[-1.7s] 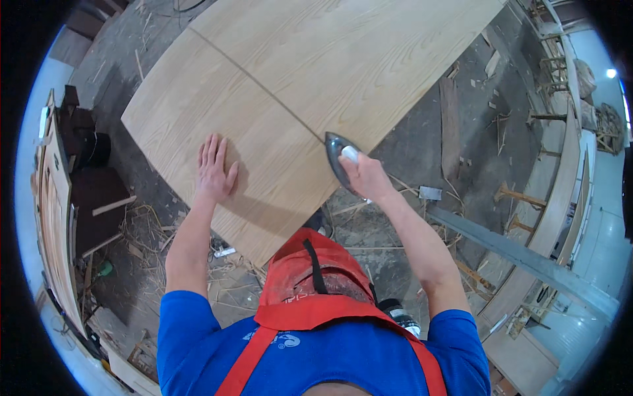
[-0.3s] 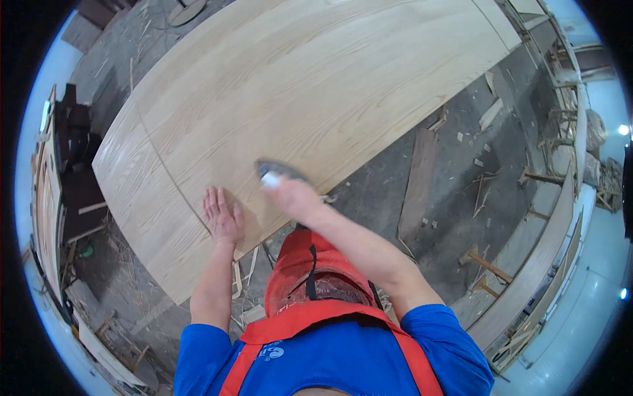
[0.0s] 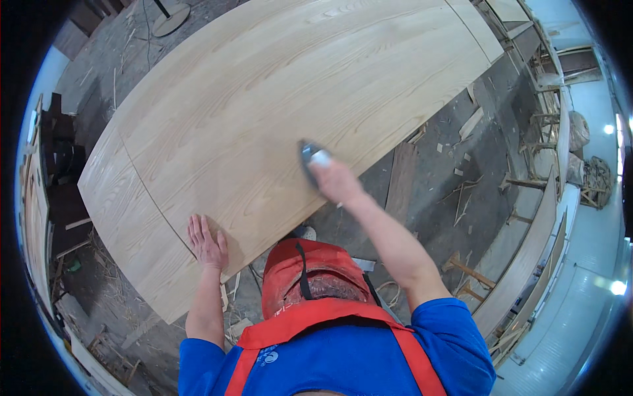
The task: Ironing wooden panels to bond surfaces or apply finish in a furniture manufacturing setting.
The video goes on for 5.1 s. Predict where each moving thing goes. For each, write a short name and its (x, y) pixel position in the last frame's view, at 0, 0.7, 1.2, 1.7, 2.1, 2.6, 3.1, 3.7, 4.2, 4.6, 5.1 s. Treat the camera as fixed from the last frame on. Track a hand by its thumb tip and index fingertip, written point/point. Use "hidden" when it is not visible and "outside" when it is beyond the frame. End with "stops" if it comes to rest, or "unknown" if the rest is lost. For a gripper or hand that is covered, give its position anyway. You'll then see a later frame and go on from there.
red and gray electric iron: (315, 165) (361, 126) (445, 75) (413, 91) (454, 62) (476, 56) (480, 62) (426, 83) (457, 47) (448, 47) (463, 40)
left hand: (216, 236)/(199, 219) (314, 149)/(293, 135) (315, 148)/(296, 134) (353, 116)/(337, 102) (398, 88)/(384, 74) (398, 89)/(385, 75) (400, 86)/(387, 72) (397, 87)/(382, 76) (381, 94)/(366, 84) (376, 101)/(361, 88) (378, 102)/(362, 90)
right hand: (309, 166)/(319, 172) (360, 125)/(367, 133) (449, 60)/(444, 75) (413, 89)/(413, 97) (455, 56)/(452, 65) (475, 45)/(473, 56) (484, 54)/(483, 63) (428, 81)/(429, 87) (458, 32)/(458, 44) (451, 40)/(451, 48) (464, 30)/(466, 41)

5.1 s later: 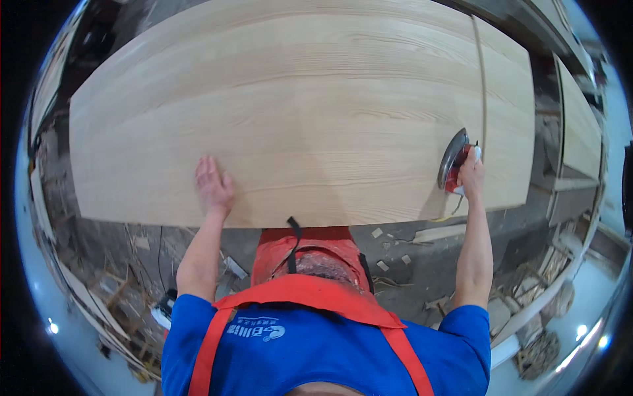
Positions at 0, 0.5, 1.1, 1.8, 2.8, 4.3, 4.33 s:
red and gray electric iron: (456, 161) (256, 161) (228, 156) (225, 157) (173, 162) (210, 113) (234, 104)
left hand: (225, 175)/(211, 156) (214, 181)/(194, 166) (170, 190)/(155, 186) (174, 194)/(158, 188) (131, 193)/(120, 192) (133, 174)/(121, 172) (133, 172)/(121, 170)
right hand: (470, 148)/(461, 166) (248, 155)/(268, 161) (218, 150)/(239, 153) (220, 148)/(235, 154) (162, 156)/(179, 155) (208, 96)/(219, 99) (228, 87)/(239, 90)

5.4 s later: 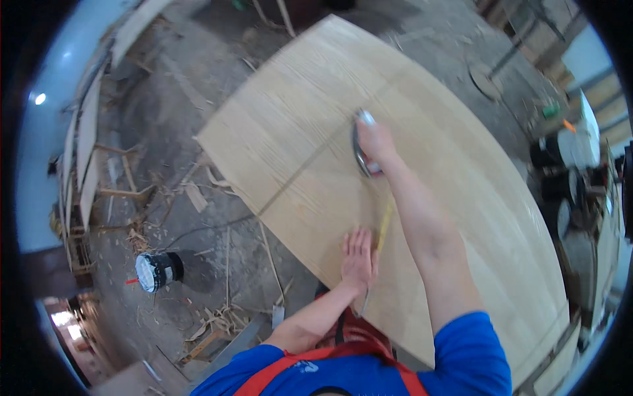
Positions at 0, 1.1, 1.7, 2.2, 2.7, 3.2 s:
red and gray electric iron: (366, 144) (498, 295) (508, 311) (528, 345) (508, 340) (476, 377)
left hand: (375, 252)/(367, 232) (350, 229)/(344, 211) (462, 308)/(465, 295) (463, 309)/(468, 296) (461, 305)/(465, 291) unknown
right hand: (358, 119)/(363, 134) (506, 288)/(501, 291) (511, 309)/(503, 312) (539, 340)/(529, 345) (511, 338)/(504, 337) (484, 375)/(478, 372)

